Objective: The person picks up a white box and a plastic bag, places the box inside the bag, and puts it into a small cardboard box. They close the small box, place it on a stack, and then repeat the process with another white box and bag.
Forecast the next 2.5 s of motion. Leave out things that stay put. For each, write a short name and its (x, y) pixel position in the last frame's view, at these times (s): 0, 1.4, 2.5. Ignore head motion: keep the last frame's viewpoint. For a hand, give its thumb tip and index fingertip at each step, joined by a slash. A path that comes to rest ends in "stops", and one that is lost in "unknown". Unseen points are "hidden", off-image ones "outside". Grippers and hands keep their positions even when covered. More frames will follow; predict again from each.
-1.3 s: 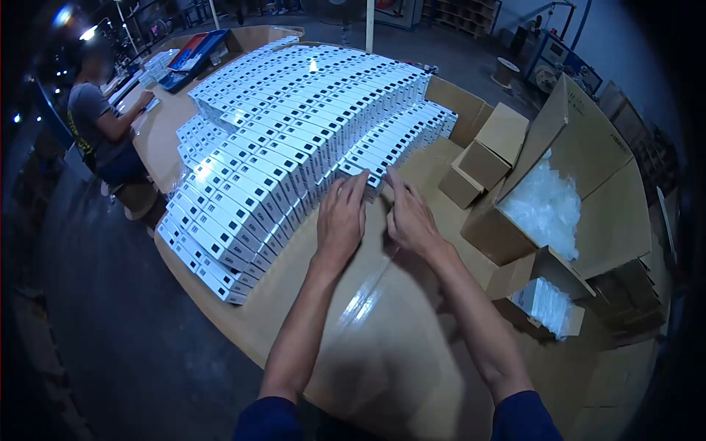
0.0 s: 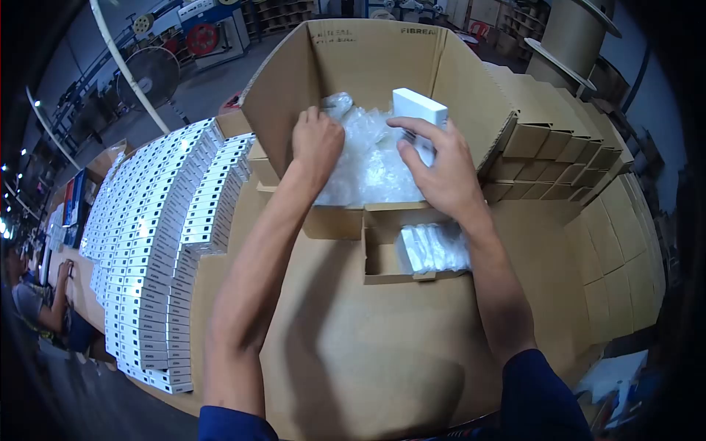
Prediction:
small white box: (419, 111) (428, 354) (428, 365)
left hand: (327, 135)/(324, 130) (379, 378)/(375, 378) (395, 385)/(381, 378)
right hand: (403, 146)/(394, 127) (408, 376)/(407, 367) (409, 384)/(416, 377)

